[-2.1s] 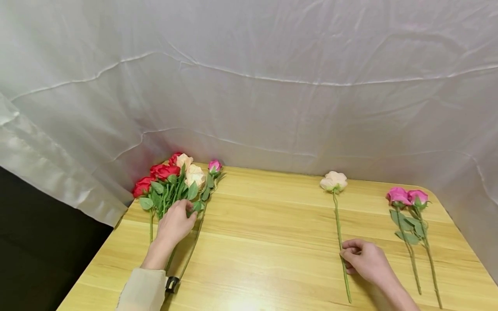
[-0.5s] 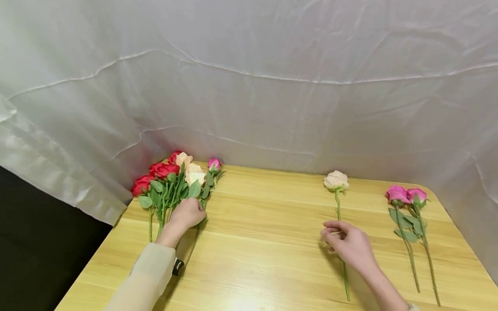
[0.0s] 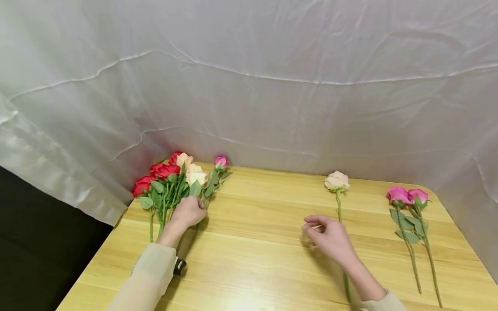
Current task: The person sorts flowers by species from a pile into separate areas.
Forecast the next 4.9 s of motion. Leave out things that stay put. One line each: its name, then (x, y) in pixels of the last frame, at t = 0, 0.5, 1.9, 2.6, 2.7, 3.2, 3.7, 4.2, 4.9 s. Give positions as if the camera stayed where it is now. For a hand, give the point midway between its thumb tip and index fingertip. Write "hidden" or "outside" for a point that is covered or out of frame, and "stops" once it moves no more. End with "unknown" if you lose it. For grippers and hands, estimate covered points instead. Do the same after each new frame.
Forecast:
pink rose: (205, 206) (210, 196) (239, 188) (249, 187) (250, 187) (258, 188) (273, 185) (296, 183) (331, 188)
left hand: (202, 211) (211, 204) (242, 198) (254, 198) (255, 199) (261, 200) (260, 197) (241, 194) (203, 194)
right hand: (306, 224) (292, 222) (260, 227) (255, 229) (255, 229) (259, 231) (273, 230) (295, 231) (330, 235)

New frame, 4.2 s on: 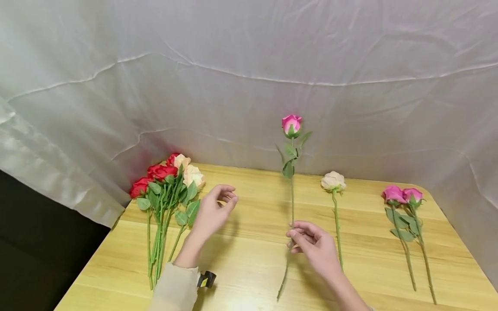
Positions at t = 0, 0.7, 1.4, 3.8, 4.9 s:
pink rose: (293, 183) (327, 188) (374, 196) (415, 221) (413, 221)
peach rose with leaves: (188, 216) (188, 216) (188, 216) (185, 217) (208, 201)
left hand: (238, 194) (201, 195) (184, 210) (186, 227) (209, 210)
right hand: (292, 230) (326, 234) (372, 244) (428, 263) (353, 224)

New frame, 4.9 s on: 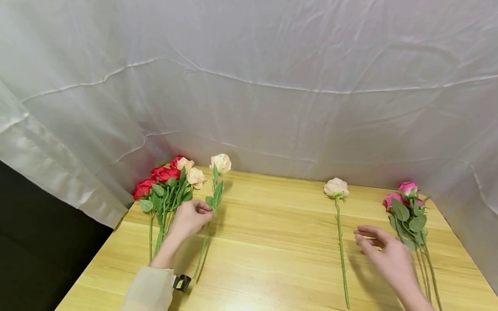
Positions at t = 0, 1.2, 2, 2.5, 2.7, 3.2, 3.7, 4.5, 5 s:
peach rose with leaves: (213, 204) (257, 196) (278, 201) (280, 202) (280, 202) (296, 202) (318, 203) (328, 215) (326, 219)
left hand: (212, 213) (258, 210) (279, 214) (281, 215) (281, 213) (259, 207) (223, 199) (169, 203) (157, 210)
right hand: (356, 231) (297, 237) (277, 238) (280, 239) (282, 239) (295, 239) (315, 240) (328, 246) (329, 248)

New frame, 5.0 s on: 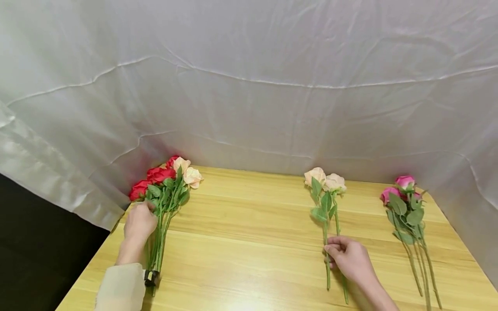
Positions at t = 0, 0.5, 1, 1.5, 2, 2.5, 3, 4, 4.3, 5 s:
red rose: (160, 209) (160, 209) (160, 209) (160, 206) (161, 200) (175, 194) (197, 192) (235, 194) (247, 198) (262, 201)
left hand: (154, 211) (162, 214) (162, 216) (159, 211) (163, 201) (179, 192) (199, 190) (238, 192) (250, 195) (265, 199)
right hand: (327, 244) (329, 244) (328, 245) (328, 245) (330, 243) (321, 222) (297, 216) (266, 220) (260, 226) (263, 228)

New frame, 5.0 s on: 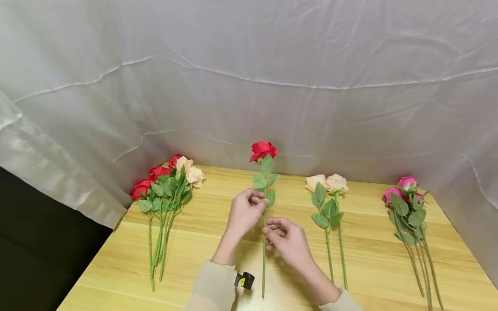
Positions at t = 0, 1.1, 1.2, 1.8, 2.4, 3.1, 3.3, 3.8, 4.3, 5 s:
red rose: (265, 200) (277, 210) (277, 211) (278, 216) stops
peach rose with leaves: (174, 200) (174, 200) (174, 200) (174, 200) (174, 200) (173, 201) (173, 200) (175, 194) (184, 186) (214, 183)
left hand: (268, 198) (221, 189) (215, 189) (176, 200) (172, 212) (174, 209) (174, 207) (177, 201) (189, 196) (221, 198)
right hand: (266, 227) (278, 230) (279, 230) (282, 231) (282, 232) (281, 234) (281, 233) (280, 223) (275, 217) (259, 218)

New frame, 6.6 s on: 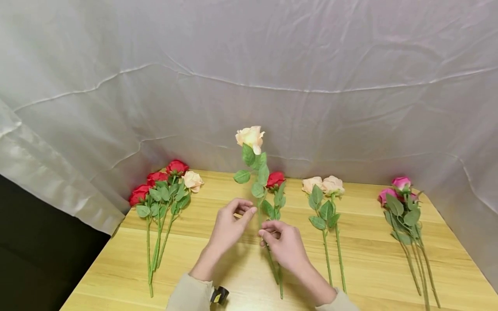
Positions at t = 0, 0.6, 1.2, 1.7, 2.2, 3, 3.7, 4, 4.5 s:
peach rose with leaves: (259, 190) (287, 189) (326, 199) (340, 215) (337, 222) stops
peach rose with leaves: (176, 211) (176, 211) (176, 211) (176, 211) (176, 211) (176, 210) (180, 209) (185, 203) (203, 195)
left hand: (256, 208) (219, 198) (178, 205) (173, 214) (173, 219) (176, 218) (180, 214) (185, 210) (205, 204)
right hand: (262, 230) (286, 229) (321, 236) (339, 246) (340, 255) (338, 258) (336, 237) (329, 228) (309, 221)

